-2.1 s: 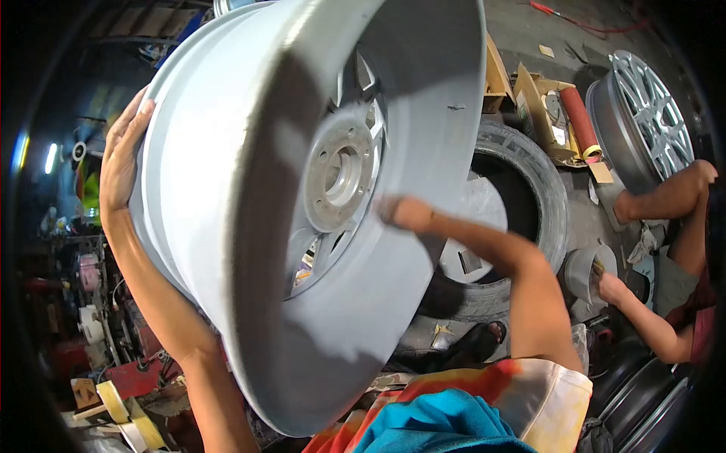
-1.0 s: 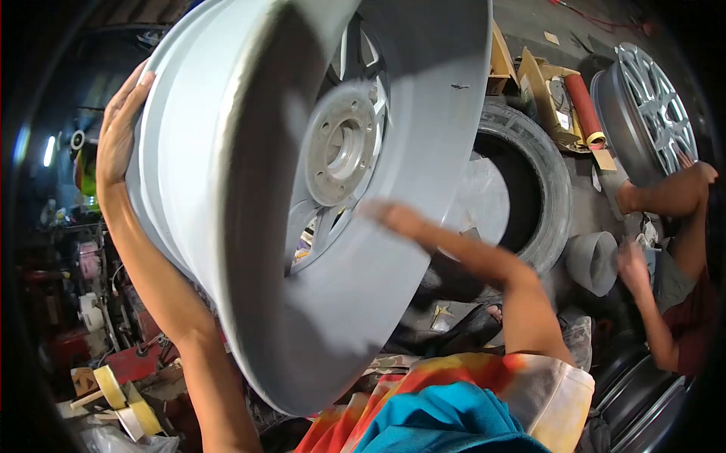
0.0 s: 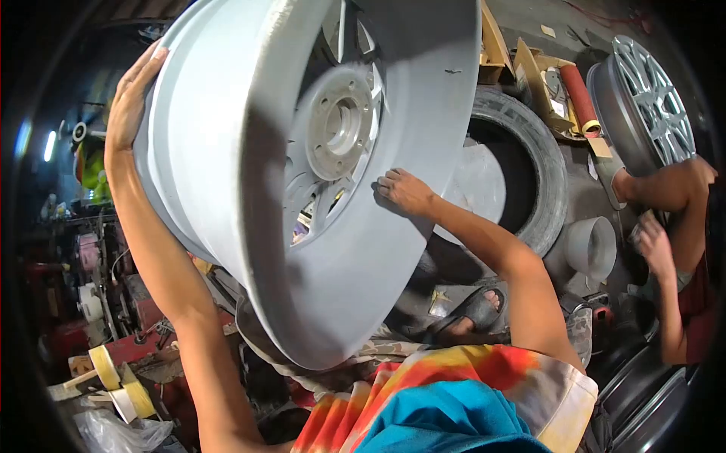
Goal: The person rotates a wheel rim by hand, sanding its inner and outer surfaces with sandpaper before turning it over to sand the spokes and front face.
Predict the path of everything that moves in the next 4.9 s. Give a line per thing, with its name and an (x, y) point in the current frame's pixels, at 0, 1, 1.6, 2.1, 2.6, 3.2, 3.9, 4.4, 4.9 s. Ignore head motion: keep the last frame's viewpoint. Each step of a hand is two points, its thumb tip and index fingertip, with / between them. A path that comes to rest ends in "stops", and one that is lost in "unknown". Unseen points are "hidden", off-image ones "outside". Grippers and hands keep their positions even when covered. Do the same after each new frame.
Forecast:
light grey primed wheel rim: (304, 153) (306, 157) (302, 166) (302, 154) (290, 165) (303, 142) (306, 148) (305, 139) (319, 136)
yellow sanding pad: (380, 188) (340, 243) (373, 184) (294, 292) (418, 66) (374, 187) (311, 284) (443, 174) (486, 234)
left hand: (160, 52)/(166, 37) (162, 46)/(169, 37) (155, 49)/(167, 36) (157, 55)/(166, 45) (148, 61)/(154, 51) (163, 40)/(174, 30) (167, 43)/(180, 31) (169, 40)/(186, 27) (198, 6)/(221, 0)
right hand: (390, 195)/(387, 189) (348, 253)/(344, 248) (377, 195)/(363, 181) (330, 291)/(307, 284) (435, 93)/(417, 77) (386, 190)/(368, 182) (330, 284)/(307, 271) (451, 191)/(437, 173) (514, 274)/(500, 186)

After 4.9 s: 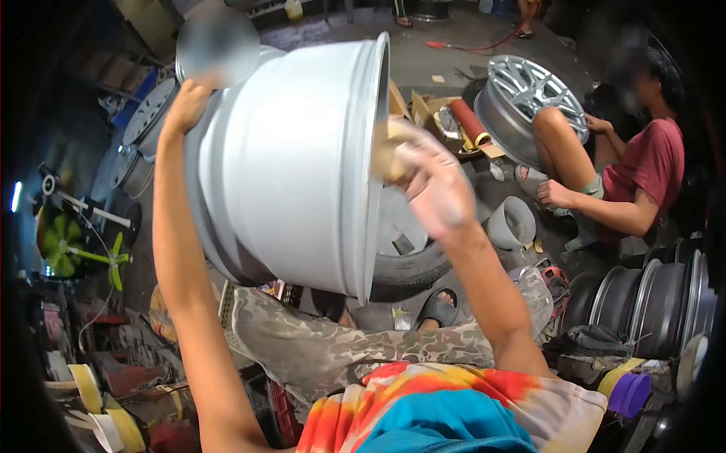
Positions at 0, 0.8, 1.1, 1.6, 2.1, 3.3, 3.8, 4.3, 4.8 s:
light grey primed wheel rim: (289, 168) (315, 164) (334, 169) (376, 163) (380, 157) (280, 153) (280, 163) (278, 172) (277, 171)
yellow sanding pad: (391, 153) hidden hidden (444, 300) (447, 301) (321, 192) (366, 170) (275, 258) (348, 107)
left hand: (224, 70)/(231, 71) (255, 48)/(258, 57) (233, 97)/(248, 113) (298, 217)/(303, 217) (304, 218)/(306, 217) (200, 83)/(191, 98) (183, 95)/(182, 107) stops
right hand: (409, 162)/(391, 136) (365, 276)/(370, 268) (371, 276)/(378, 275) (413, 284)/(421, 281) (409, 278)/(421, 276) (301, 181)/(298, 158) (377, 184)/(363, 178) (294, 259)/(281, 255) (355, 119)/(350, 116)

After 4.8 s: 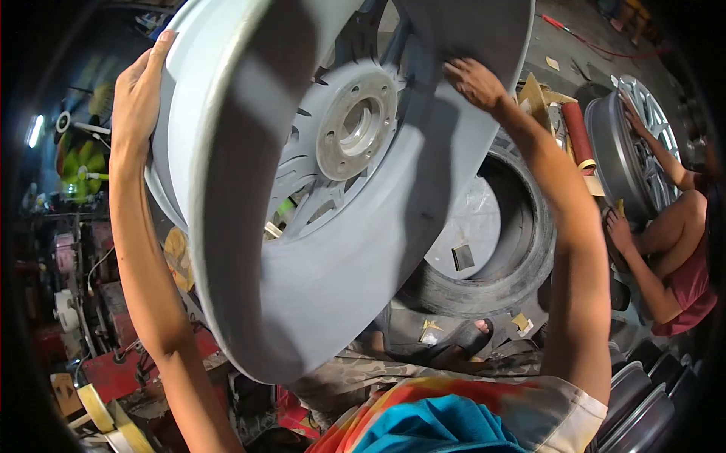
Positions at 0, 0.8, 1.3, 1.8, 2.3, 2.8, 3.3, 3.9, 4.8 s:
light grey primed wheel rim: (329, 159) (325, 152) (331, 134) (337, 142) (339, 154) (337, 150) (335, 143) (329, 134) (340, 132)
yellow sanding pad: (451, 69) (422, 97) (363, 225) (420, 154) (472, 145) (356, 294) (472, 158) (511, 0) (467, 193)
left hand: (171, 35)/(181, 43) (169, 37)/(177, 46) (176, 21)/(183, 34) (179, 14)/(185, 27) (179, 17)/(184, 24) (182, 17)/(185, 26) (170, 33)/(175, 46) (163, 44)/(171, 57) (175, 29)/(179, 41)
right hand: (458, 89)/(450, 81) (420, 124)/(408, 106) (383, 230)/(361, 221) (421, 165)/(409, 147) (474, 173)/(457, 153) (385, 301)/(362, 283) (479, 174)/(474, 149) (503, 28)/outside (469, 192)/(463, 185)

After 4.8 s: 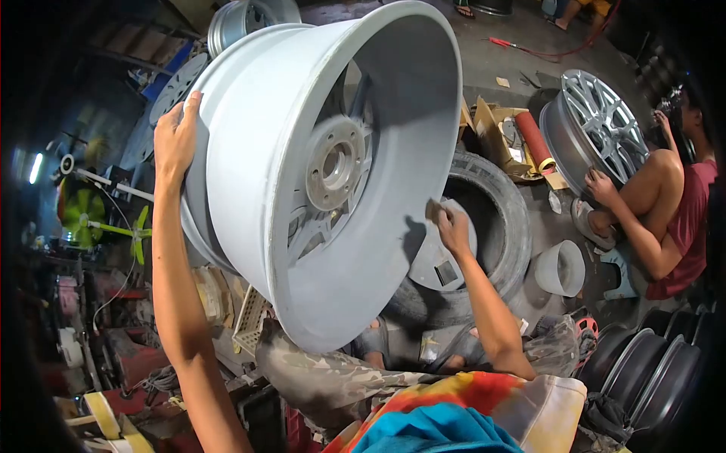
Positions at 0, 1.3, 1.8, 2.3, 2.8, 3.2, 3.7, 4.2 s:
light grey primed wheel rim: (320, 170) (321, 181) (320, 178) (324, 175) (327, 177) (324, 179) (327, 172) (359, 190)
yellow sanding pad: (434, 211) (324, 270) (394, 147) (351, 263) (367, 225) hidden hidden hidden
left hand: (195, 91)/(194, 100) (205, 81)/(198, 92) (205, 84)/(201, 98) (211, 73)/(206, 86) (210, 78)/(205, 93) (211, 76)/(206, 90) (218, 70)/(216, 86) (264, 54)/(271, 79)
right hand: (436, 209)/(430, 205) (323, 269)/(315, 266) (391, 163)/(388, 155) (352, 267)/(348, 255) (368, 228)/(363, 217) (365, 209)/(362, 207) (333, 244)/(333, 244) (410, 239)/(406, 212)

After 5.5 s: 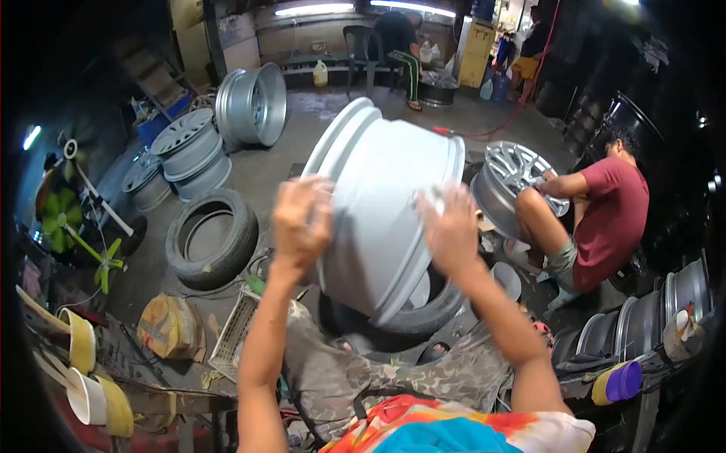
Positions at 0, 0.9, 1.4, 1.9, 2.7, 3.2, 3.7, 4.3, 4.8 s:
light grey primed wheel rim: (383, 210) (373, 218) (401, 215) (394, 218) stops
yellow sanding pad: hidden (428, 243) (471, 242) (506, 311) (486, 288) (472, 275) (465, 304) (332, 410) hidden
dark grey sandpaper piece: hidden hidden hidden hidden hidden (460, 267) (425, 303) (325, 395) (358, 373)
left hand: (326, 193)/(328, 183) (295, 232)/(292, 259) (338, 251)/(338, 272) (340, 255)/(334, 266) (305, 311)/(306, 313) (368, 302)/(370, 305) (418, 312)/(417, 308) (321, 396)/(324, 403) (287, 397)/(285, 397)
right hand: (426, 204)/(426, 187) (434, 246)/(428, 240) (480, 246)/(468, 238) (510, 307)/(502, 307) (399, 304)/(401, 301) (476, 273)/(469, 274) (473, 302)/(465, 303) (341, 387)/(327, 376) (355, 361)/(348, 355)

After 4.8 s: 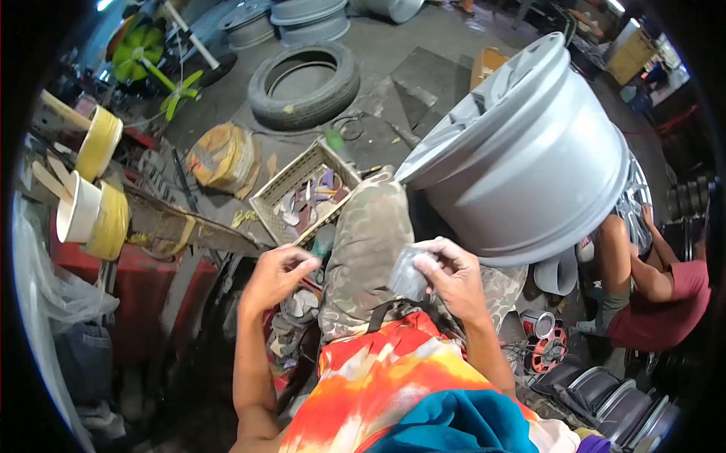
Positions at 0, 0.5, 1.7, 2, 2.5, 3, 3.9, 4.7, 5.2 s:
yellow sanding pad: hidden hidden (519, 55) (521, 65) (538, 83) hidden hidden hidden hidden
dark grey sandpaper piece: (411, 273) (507, 240) hidden hidden hidden hidden hidden hidden hidden
left hand: (317, 264)/(314, 262) (484, 220)/(482, 216) (439, 114)/(454, 146) (461, 128)/(458, 148) (469, 134)/(448, 149) (476, 136)/(449, 151) (471, 138)/(445, 152) (470, 138)/(448, 151) (468, 143)/(446, 157)
right hand: (416, 257)/(412, 247) (514, 257)/(504, 230) (508, 96)/(513, 77) (520, 100)/(523, 78) (536, 96)/(537, 85) (584, 67)/(589, 82) (591, 84)/(590, 94) (617, 128)/(614, 128) (623, 144)/(622, 138)

